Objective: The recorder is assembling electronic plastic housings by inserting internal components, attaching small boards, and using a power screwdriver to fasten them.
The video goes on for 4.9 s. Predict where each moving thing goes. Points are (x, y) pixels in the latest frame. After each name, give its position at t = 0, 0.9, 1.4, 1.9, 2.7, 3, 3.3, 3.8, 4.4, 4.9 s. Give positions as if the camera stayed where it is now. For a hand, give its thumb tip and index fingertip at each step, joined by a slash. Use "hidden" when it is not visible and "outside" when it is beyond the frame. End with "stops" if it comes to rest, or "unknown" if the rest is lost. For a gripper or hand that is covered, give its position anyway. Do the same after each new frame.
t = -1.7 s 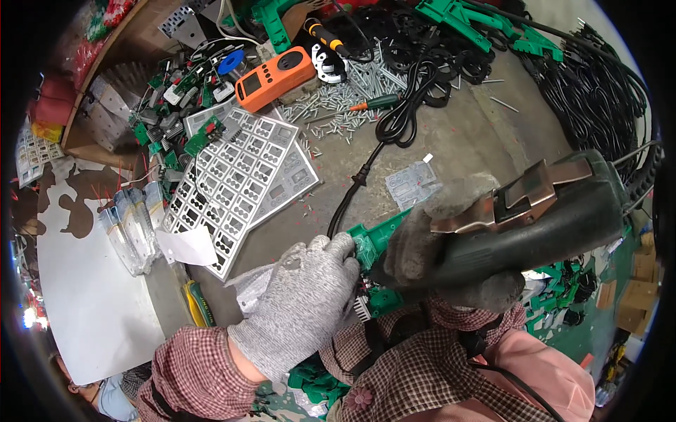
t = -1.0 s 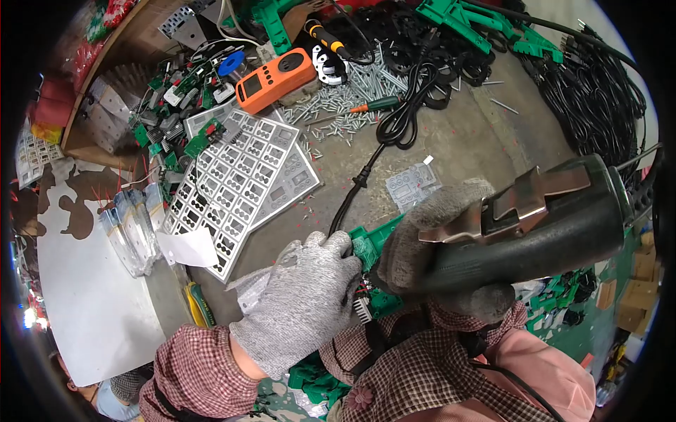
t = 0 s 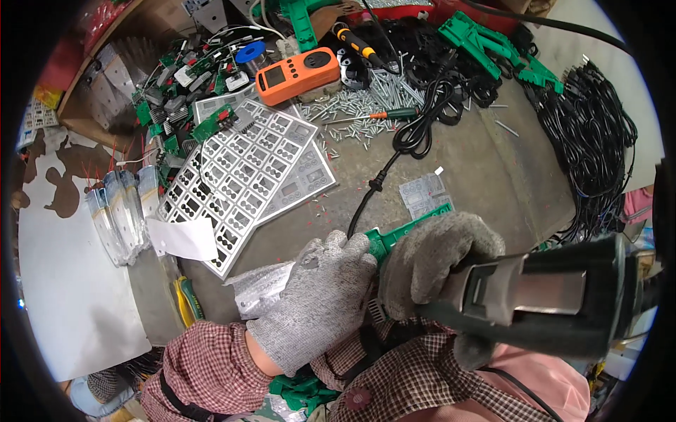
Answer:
dark green power screwdriver: (523, 300) (570, 185) (412, 174) (435, 169) (461, 174) (469, 178) (479, 179) (478, 179) (535, 241) (519, 250)
green housing assembly with wrapped metal plate: (374, 269) (350, 268) (353, 267) (354, 267) (354, 267) (354, 267) (354, 267) (354, 267) (365, 271) (363, 272)
left hand: (361, 289)/(361, 272) (464, 325)/(476, 293) (333, 281)/(327, 267) (330, 231)/(316, 204) (341, 235)/(340, 212) (342, 237)/(344, 208) (348, 241)/(349, 215) (348, 241)/(348, 218) (365, 316)/(368, 220) (364, 308)/(388, 218)
right hand: (458, 267)/(409, 190) (623, 213)/(567, 104) (393, 192)/(385, 130) (480, 186)/(427, 109) (527, 196)/(461, 106) (533, 207)/(466, 103) (549, 212)/(478, 104) (541, 210)/(475, 106) (589, 280)/(559, 175) (554, 292)/(513, 178)

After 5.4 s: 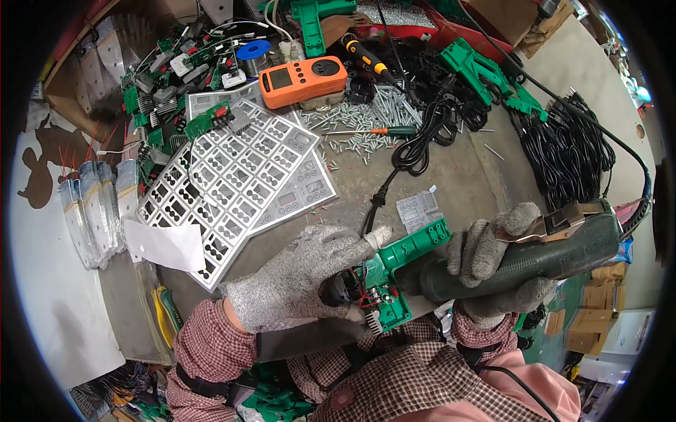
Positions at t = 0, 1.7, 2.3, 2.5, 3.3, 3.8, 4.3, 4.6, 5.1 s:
dark green power screwdriver: (522, 260) (511, 255) (513, 257) (512, 263) (510, 272) (500, 333) (522, 184) (548, 190) (558, 205)
left hand: (358, 325)/(380, 227) (360, 318)/(393, 230) (359, 317)/(392, 233) (359, 317)/(392, 233) (362, 318)/(391, 235) (362, 316)/(391, 235) (348, 328)/(348, 233) (301, 293)/(315, 258) (304, 304)/(318, 268)
right hand: (552, 295)/(512, 217) (547, 291)/(505, 203) (546, 301)/(507, 212) (537, 312)/(506, 224) (498, 361)/(481, 269) (451, 379)/(431, 310) (541, 176)/(501, 162) (554, 187)/(534, 181) (601, 203)/(553, 144)

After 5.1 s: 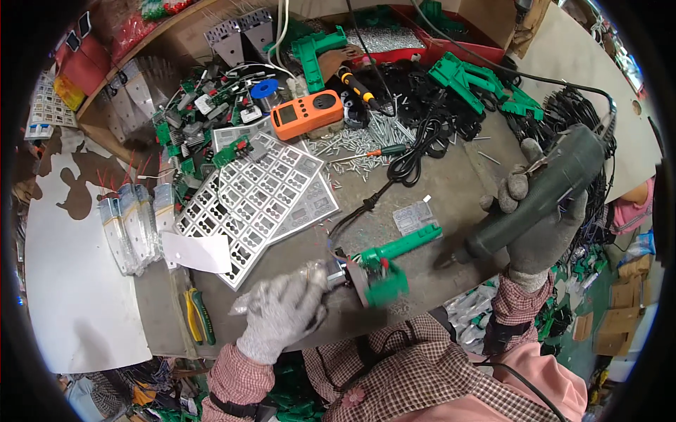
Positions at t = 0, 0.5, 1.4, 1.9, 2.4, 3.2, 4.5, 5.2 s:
dark green power screwdriver: (534, 198) (475, 240) (475, 290) (477, 276) (465, 284) (472, 318) (516, 178) (515, 193)
green housing assembly with wrapped metal plate: (359, 276) (367, 286) (367, 285) (365, 283) (367, 284) (371, 284) (363, 272) (335, 286)
left hand: (314, 303)/(324, 270) (367, 320)/(371, 238) (362, 315)/(372, 239) (361, 314)/(369, 241) (365, 314)/(374, 240) (367, 308)/(378, 237) (309, 278)/(318, 251) (293, 305)/(301, 290)
right hand: (581, 189)/(523, 141) (531, 242)/(453, 225) (437, 342)/(411, 272) (436, 310)/(405, 266) (442, 284)/(424, 272) (409, 341)/(393, 312) (521, 193)/(526, 168) (257, 246)/(254, 229)

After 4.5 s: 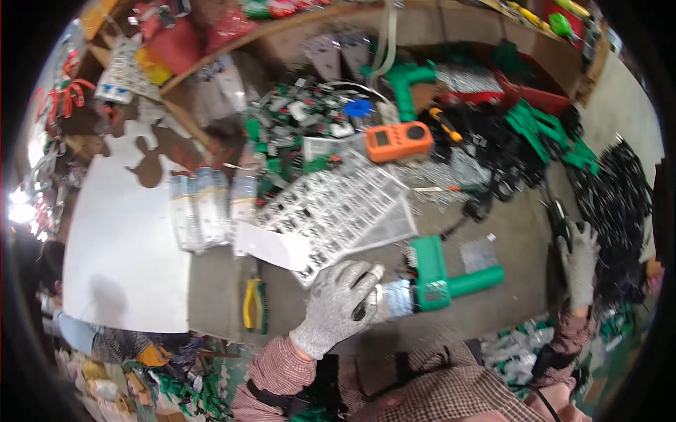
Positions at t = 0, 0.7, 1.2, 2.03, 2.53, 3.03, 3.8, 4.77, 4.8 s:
dark green power screwdriver: (560, 224) (558, 238) stops
green housing assembly with wrapped metal plate: (418, 294) (393, 303) (402, 300) (402, 300) (402, 300) (402, 300) (402, 300) (407, 292) (409, 295)
white label sheet with cutouts: (333, 216) (311, 219) (287, 213) (268, 221) (276, 217) (171, 341) hidden hidden hidden
small green circuit board with heat sink: (327, 162) (327, 162) (328, 193) hidden hidden (338, 188) stops
small grey label sticker: hidden hidden hidden hidden (363, 270) (429, 357) (425, 299) stops
left hand: (368, 293)/(381, 270) (351, 315)/(361, 302) (304, 243)/(315, 229) (329, 284)/(337, 241) (329, 274)/(331, 246) (231, 345)/(229, 327) (279, 358)/(268, 345) (396, 333)/(408, 305) (395, 333)/(408, 304)
right hand: (563, 239)/(570, 214) (322, 258)/(321, 241) (349, 208)/(351, 176) (363, 263)/(355, 235) (380, 267)/(365, 251) (436, 348)/(442, 336) (435, 292)/(438, 284) (433, 302)/(438, 288) (433, 307)/(436, 288)

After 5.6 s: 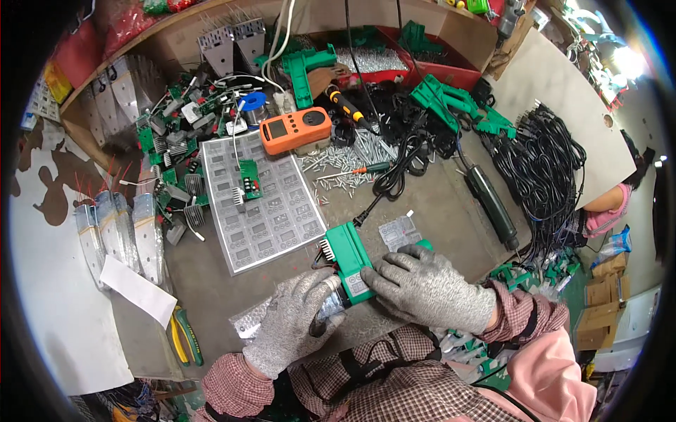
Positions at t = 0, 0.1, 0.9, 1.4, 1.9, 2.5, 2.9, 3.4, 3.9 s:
green housing assembly with wrapped metal plate: (346, 290) (347, 288) (341, 284) (357, 322) (340, 290) (347, 292) stops
bundled black power cord: (395, 176) (395, 176) (395, 176) (405, 169) (450, 176) stops
small green and orange screwdriver: (367, 169) (367, 169) (367, 169) (367, 169) (366, 167) (384, 263) (373, 256) (383, 277) (379, 277)
left hand: (338, 319)/(335, 278) (341, 318)/(338, 278) (349, 315)/(327, 267) (352, 344)/(331, 300) (339, 330)/(325, 267) (356, 324)/(336, 262) (358, 330)/(340, 263) (360, 334)/(335, 256) (361, 328)/(336, 253)
right hand: (389, 296)/(371, 270) (388, 295)/(371, 270) (382, 291)/(375, 278) (397, 219)/(390, 210) (375, 165)/(378, 153) (396, 263)/(388, 253) (381, 259)/(370, 248) (397, 280)/(388, 268) (393, 279)/(393, 269)

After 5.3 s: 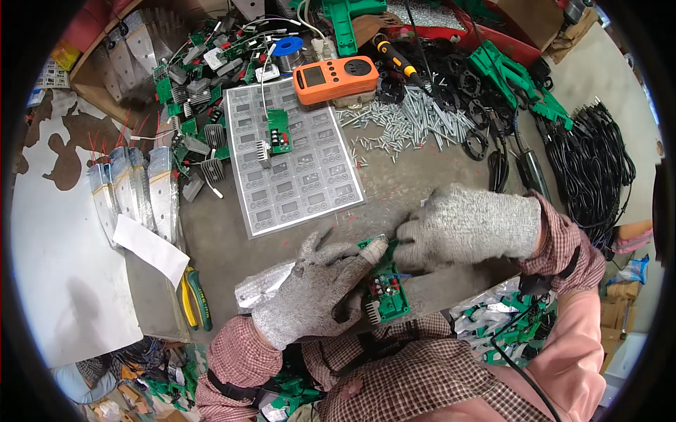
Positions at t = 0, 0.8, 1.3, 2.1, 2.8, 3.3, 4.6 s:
green housing assembly with wrapped metal plate: (372, 281) (374, 270) (341, 277) (345, 266) (347, 258) (354, 261) (346, 263)
bundled black power cord: (497, 169) (518, 176) (507, 165) (507, 183) stops
small green and orange screwdriver: (407, 234) (418, 141) stops
green plastic housing cover: (491, 68) (491, 68) (491, 68) (498, 66) (553, 173) (430, 249) (384, 261)
left hand: (352, 298)/(381, 240) (373, 289)/(389, 247) (407, 294)/(425, 245) (419, 290)/(427, 248) (425, 282)/(423, 239) (431, 287)/(425, 260) (299, 207)/(276, 184)
right hand: (419, 259)/(413, 251) (470, 260)/(470, 240) (460, 236)/(456, 221) (499, 94)/(496, 83) (537, 159)/(512, 127) (425, 230)/(427, 199) (349, 145)/(351, 135)

